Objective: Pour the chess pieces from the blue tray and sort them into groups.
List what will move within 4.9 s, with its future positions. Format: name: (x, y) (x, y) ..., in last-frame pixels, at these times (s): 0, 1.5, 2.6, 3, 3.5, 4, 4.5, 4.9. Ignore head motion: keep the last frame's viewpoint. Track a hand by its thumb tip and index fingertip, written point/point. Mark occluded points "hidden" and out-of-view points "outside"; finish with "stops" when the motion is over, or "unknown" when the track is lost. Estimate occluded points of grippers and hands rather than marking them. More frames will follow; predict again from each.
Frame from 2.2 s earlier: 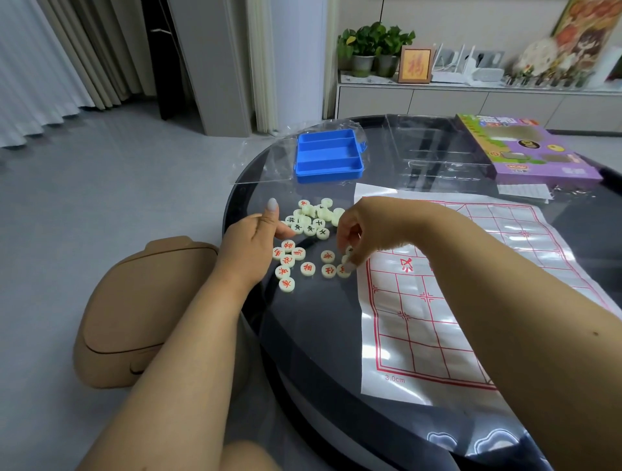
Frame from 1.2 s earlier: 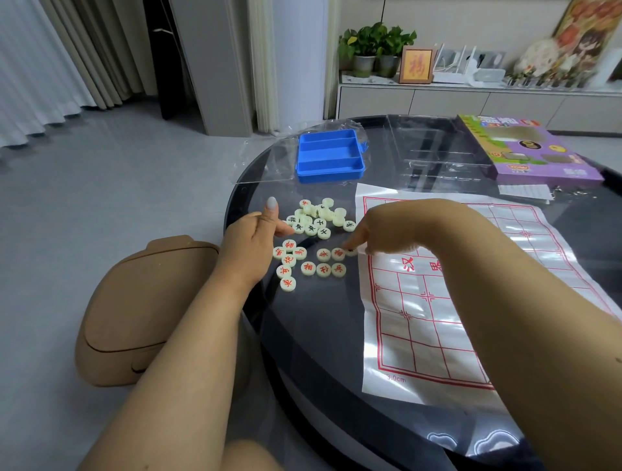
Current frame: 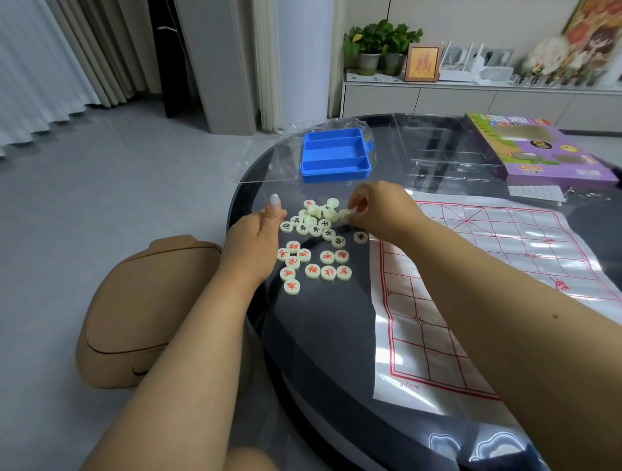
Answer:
round chess piece with red character: hidden hidden (332, 220) (340, 216) (335, 220) (335, 218) (346, 233) (339, 242)
left hand: (273, 196)/(290, 208) (274, 195)/(295, 213) (275, 196)/(296, 214) (275, 196)/(296, 215) (295, 210)/(315, 218) (302, 212)/(313, 211) (308, 216)/(300, 203) (282, 200)/(286, 226)
right hand: (341, 216)/(350, 208) (335, 210)/(334, 206) (329, 220)/(334, 215) (340, 212)/(347, 217) (359, 212)/(331, 212) (360, 211)/(334, 207) (359, 224)/(345, 227) (345, 211)/(353, 197)

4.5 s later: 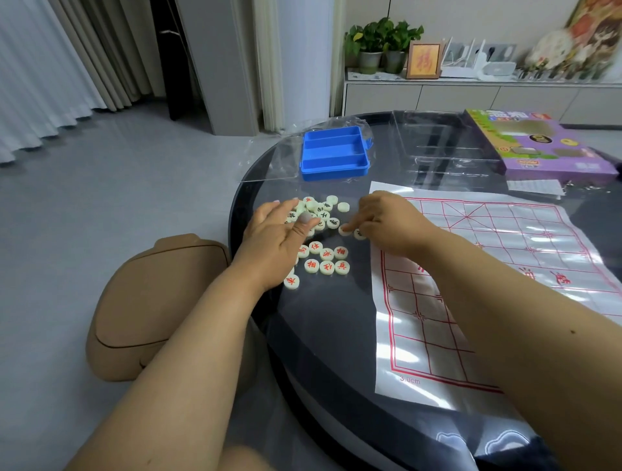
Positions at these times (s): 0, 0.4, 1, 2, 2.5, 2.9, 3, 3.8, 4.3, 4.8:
round chess piece with black character: hidden hidden hidden hidden hidden (332, 209) (333, 209) (338, 198) (339, 194) hidden
left hand: (307, 212)/(300, 200) (281, 197)/(286, 223) (276, 196)/(281, 225) (281, 197)/(289, 224) (281, 197)/(289, 223) (278, 195)/(295, 214) (278, 195)/(295, 214) (280, 197)/(293, 220) (281, 197)/(290, 223) (280, 196)/(292, 219)
right hand: (357, 220)/(344, 223) (344, 207)/(352, 194) (330, 210)/(337, 201) (333, 205)/(326, 203) (345, 201)/(328, 196) (331, 210)/(331, 202) (330, 210)/(330, 202) (339, 196)/(334, 191) (349, 186)/(350, 193) (318, 199)/(310, 194)

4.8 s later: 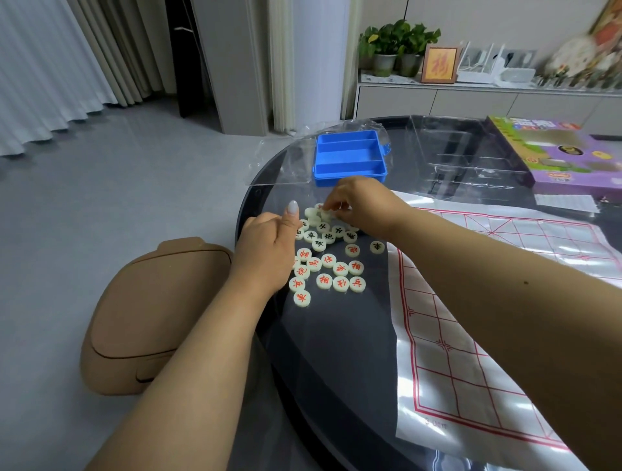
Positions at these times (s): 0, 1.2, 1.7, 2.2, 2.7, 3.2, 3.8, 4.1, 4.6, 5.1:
round chess piece with red character: hidden (335, 223) (336, 229) (336, 237) (337, 244) stops
left hand: (293, 205)/(304, 228) (290, 204)/(302, 229) (289, 202)/(305, 221) (292, 205)/(323, 232) (277, 196)/(299, 216) stops
right hand: (332, 208)/(323, 202) (338, 212)/(338, 208) (333, 219)/(332, 217) (335, 224)/(332, 217) (333, 239)/(331, 231) (307, 213)/(328, 202) (319, 207)/(297, 209) (309, 211)/(303, 210) (306, 209)/(309, 211) (320, 200)/(299, 194)

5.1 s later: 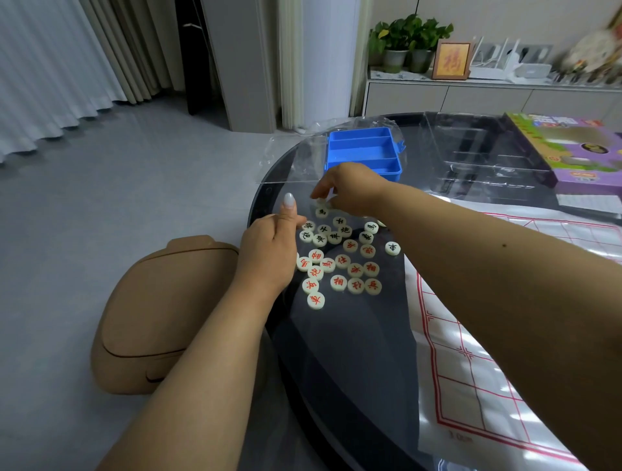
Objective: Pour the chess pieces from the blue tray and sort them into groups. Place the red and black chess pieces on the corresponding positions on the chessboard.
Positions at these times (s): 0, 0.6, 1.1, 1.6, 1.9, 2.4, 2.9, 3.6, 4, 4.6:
round chess piece with red character: (316, 300) (316, 300) (316, 300) (316, 300) (316, 300) (316, 300) (316, 300) (321, 285) (323, 290) (535, 356)
round chess piece with red character: (356, 286) (356, 286) (356, 286) (356, 286) (356, 286) (356, 286) (356, 286) (352, 295) (349, 297) (564, 354)
round chess piece with red character: (334, 205) (334, 205) (335, 207) (336, 240) (332, 248) stops
left hand: (286, 195)/(311, 214) (292, 226)/(302, 227) (296, 219)/(297, 226) (293, 231)/(312, 237) (294, 227)/(318, 230) (309, 222)/(328, 214) (292, 259)/(300, 240) (327, 285)/(311, 276) (328, 287)/(312, 273) (549, 357)/(519, 327)
right hand: (333, 199)/(311, 192) (329, 191)/(319, 187) (335, 208)/(341, 204) (335, 241)/(331, 234) (345, 234)/(329, 232) (389, 232)/(356, 222) (368, 285)/(352, 264) (354, 298)/(348, 280) (352, 294)/(350, 277) (568, 358)/(546, 341)

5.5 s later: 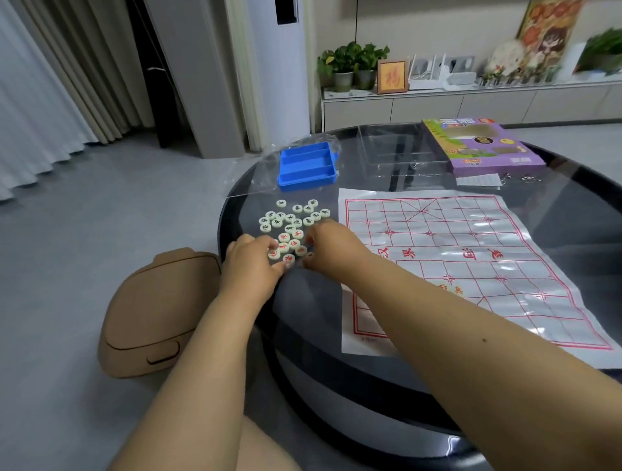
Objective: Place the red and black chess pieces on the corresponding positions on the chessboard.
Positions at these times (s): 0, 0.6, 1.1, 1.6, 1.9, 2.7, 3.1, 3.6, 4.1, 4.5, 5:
round chess piece with red character: (269, 252) (269, 252) (269, 252) (269, 252) (269, 252) hidden hidden (275, 257) (305, 245) (428, 299) hidden
round chess piece with red character: (259, 248) (259, 248) (259, 248) (259, 248) (259, 248) hidden hidden (265, 259) (294, 247) hidden hidden
round chess piece with red character: (289, 259) (292, 261) (292, 263) (400, 260) (424, 274) hidden hidden hidden hidden hidden hidden
round chess piece with red character: (309, 255) (304, 258) (367, 254) (443, 250) (459, 274) hidden hidden hidden hidden hidden hidden
round chess piece with red character: (311, 236) (311, 236) (311, 236) (311, 236) (311, 236) (311, 236) (302, 237) (303, 245) (324, 231) (445, 294) hidden
left hand: (289, 261)/(276, 245) (291, 266)/(290, 247) (292, 265)/(287, 261) (407, 259)/(397, 248) (434, 270)/(420, 260) (273, 247)/(262, 225) (270, 251)/(269, 246) (277, 256)/(273, 255) (307, 242)/(303, 241) (427, 293)/(423, 281) (408, 281)/(398, 264)
right hand: (303, 260)/(312, 251) (299, 260)/(305, 249) (310, 253)/(303, 245) (440, 251)/(435, 245) (467, 271)/(452, 261) (317, 235)/(302, 217) (302, 239)/(294, 224) (299, 238)/(306, 229) (327, 226)/(331, 229) (447, 295)/(437, 284) (419, 277)/(413, 261)

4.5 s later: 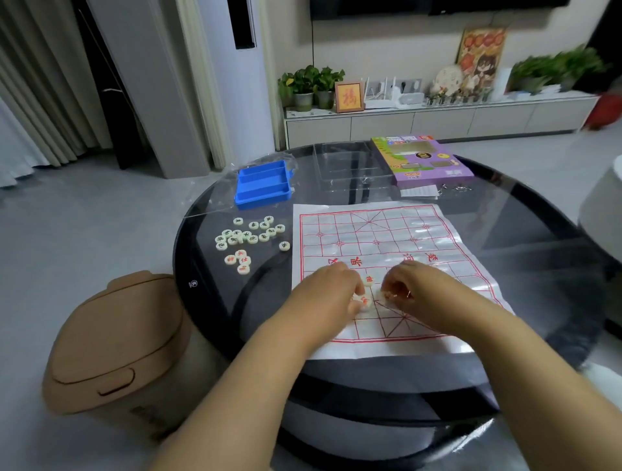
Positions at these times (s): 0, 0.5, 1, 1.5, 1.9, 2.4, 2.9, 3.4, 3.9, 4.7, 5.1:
round chess piece with red character: (230, 259) (230, 259) (231, 262) (232, 264) (274, 266) (333, 269) (339, 293) hidden hidden hidden hidden
round chess piece with black character: (284, 246) (284, 246) (284, 246) (284, 246) (284, 246) (284, 246) (284, 246) (284, 246) (275, 245) (261, 245) (256, 253)
left hand: (368, 297)/(365, 286) (350, 287)/(342, 272) (227, 259)/(245, 233) (238, 260)/(236, 258) (245, 264)/(242, 259) (336, 267)/(329, 256) (339, 278)/(338, 273) (258, 245)/(255, 234) (236, 246)/(238, 232) (236, 258)/(231, 237) (244, 257)/(242, 243)
right hand: (386, 297)/(378, 288) (359, 282)/(355, 269) (246, 269)/(255, 253) (251, 260)/(252, 253) (263, 258)/(259, 247) (399, 282)/(393, 274) (407, 294)/(397, 277) (297, 251)/(294, 239) (264, 242)/(263, 235) (260, 247)/(262, 241) (261, 245)/(255, 238)

